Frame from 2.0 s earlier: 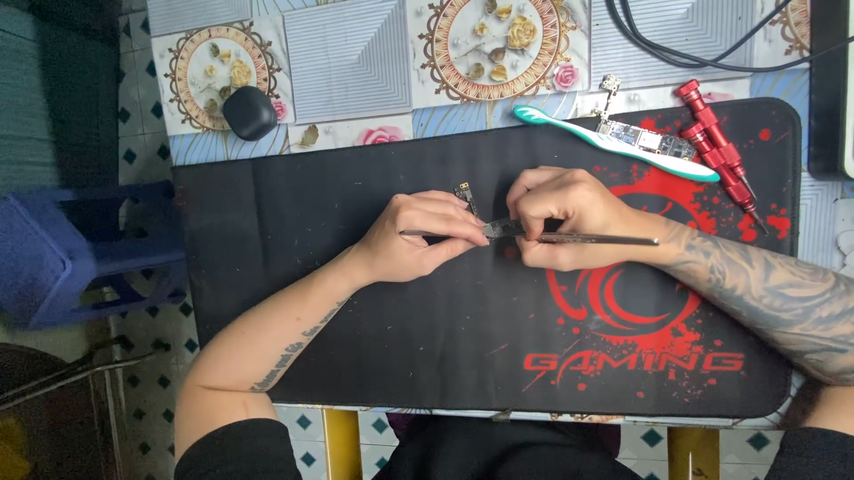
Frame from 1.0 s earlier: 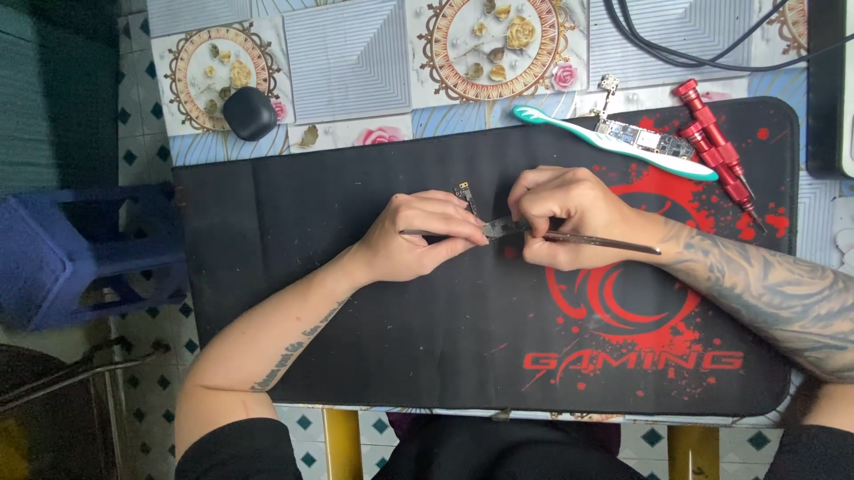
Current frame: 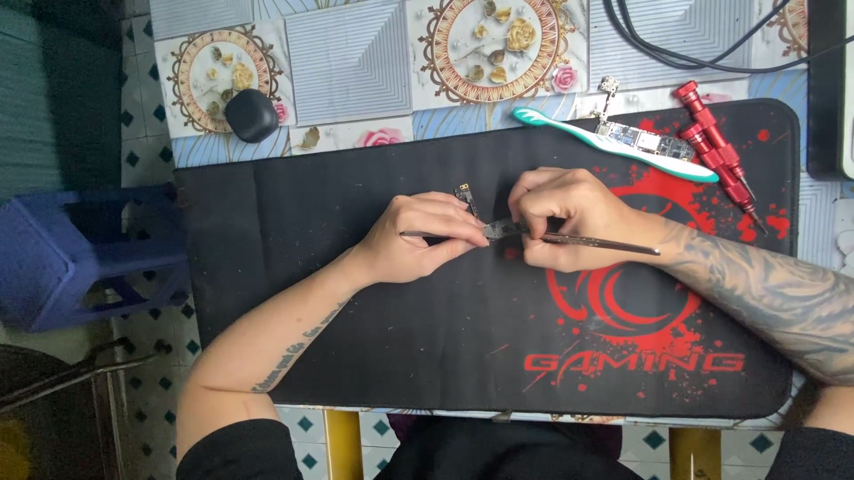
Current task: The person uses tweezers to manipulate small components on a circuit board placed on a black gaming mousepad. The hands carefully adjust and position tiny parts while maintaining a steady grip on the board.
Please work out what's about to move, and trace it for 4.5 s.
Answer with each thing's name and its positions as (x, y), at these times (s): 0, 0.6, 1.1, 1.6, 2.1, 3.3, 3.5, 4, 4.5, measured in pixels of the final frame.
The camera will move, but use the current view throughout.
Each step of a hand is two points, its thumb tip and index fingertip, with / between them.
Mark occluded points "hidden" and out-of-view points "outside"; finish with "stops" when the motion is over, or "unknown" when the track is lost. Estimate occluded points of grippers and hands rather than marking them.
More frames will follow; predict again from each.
metal tweezers: (582, 241) (587, 240) (582, 239) (585, 237) (584, 243) (579, 237) (583, 240) (582, 241) (582, 218)
right hand: (523, 233)/(548, 246) (525, 233)/(549, 246) (517, 237)/(544, 250) (520, 236)/(544, 249) (521, 236)/(545, 249) (515, 239)/(540, 249) (522, 234)/(546, 246) (518, 235)/(545, 249) (510, 232)/(530, 230)

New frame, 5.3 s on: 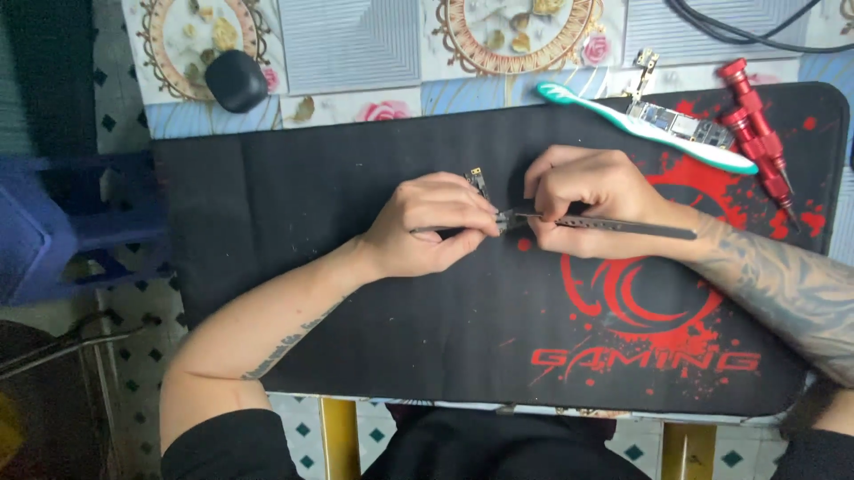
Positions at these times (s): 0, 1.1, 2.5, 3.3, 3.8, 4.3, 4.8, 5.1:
metal tweezers: (602, 224) (608, 222) (593, 207) (597, 209) (603, 205) (600, 211) (594, 238) (595, 225)
right hand: (526, 224)/(555, 232) (534, 215)/(565, 234) (527, 218)/(542, 220) (531, 219)/(552, 226) (536, 221)/(552, 222) (532, 221)/(553, 228) stops

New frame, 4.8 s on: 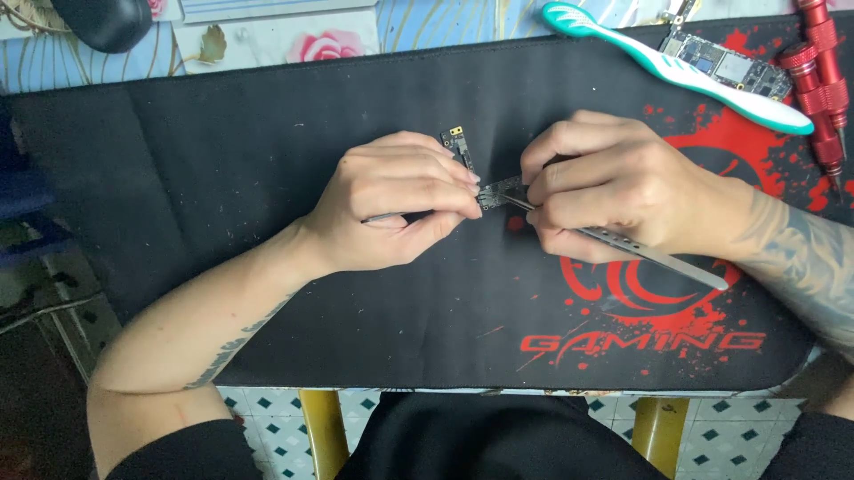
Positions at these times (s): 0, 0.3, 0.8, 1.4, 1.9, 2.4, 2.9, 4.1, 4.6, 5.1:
metal tweezers: (617, 240) (622, 225) (620, 221) (624, 220) (621, 224) (622, 217) (636, 203) (624, 217) (661, 154) (686, 159)
right hand: (525, 229)/(555, 231) (532, 218)/(560, 230) (532, 218)/(559, 228) (536, 196)/(559, 217) (525, 203)/(550, 217) (523, 204)/(553, 215) (532, 213)/(555, 222) (538, 220)/(557, 226) (553, 142)/(559, 144) (551, 170)/(592, 174)

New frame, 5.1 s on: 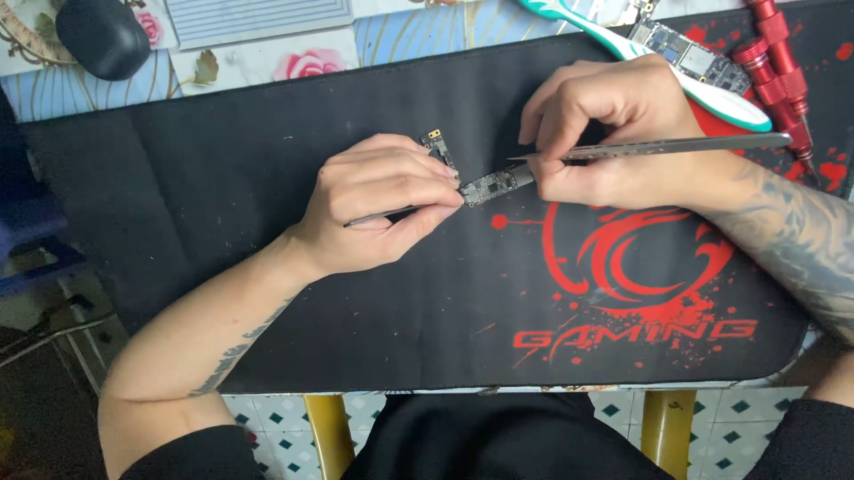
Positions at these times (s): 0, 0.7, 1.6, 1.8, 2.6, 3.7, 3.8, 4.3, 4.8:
metal tweezers: (647, 148) (631, 193) (604, 246) (596, 258) (610, 199) (599, 221) (575, 256) (569, 269) (571, 273)
thin metal pry tool: (379, 216) (380, 220) (375, 222) (376, 221) (386, 241) (381, 246) (381, 249) stops
left hand: (459, 198)/(454, 203) (458, 198)/(457, 204) (452, 198)/(458, 207) (452, 197)/(458, 207) (462, 218)/(459, 231) (456, 212)/(467, 223) stops
right hand: (524, 166)/(560, 168) (513, 195)/(555, 207) (500, 188)/(554, 222) (497, 191)/(565, 220) (501, 195)/(527, 205) (499, 197)/(550, 220) (493, 198)/(547, 231) (489, 201)/(536, 236) (489, 205)/(538, 237)

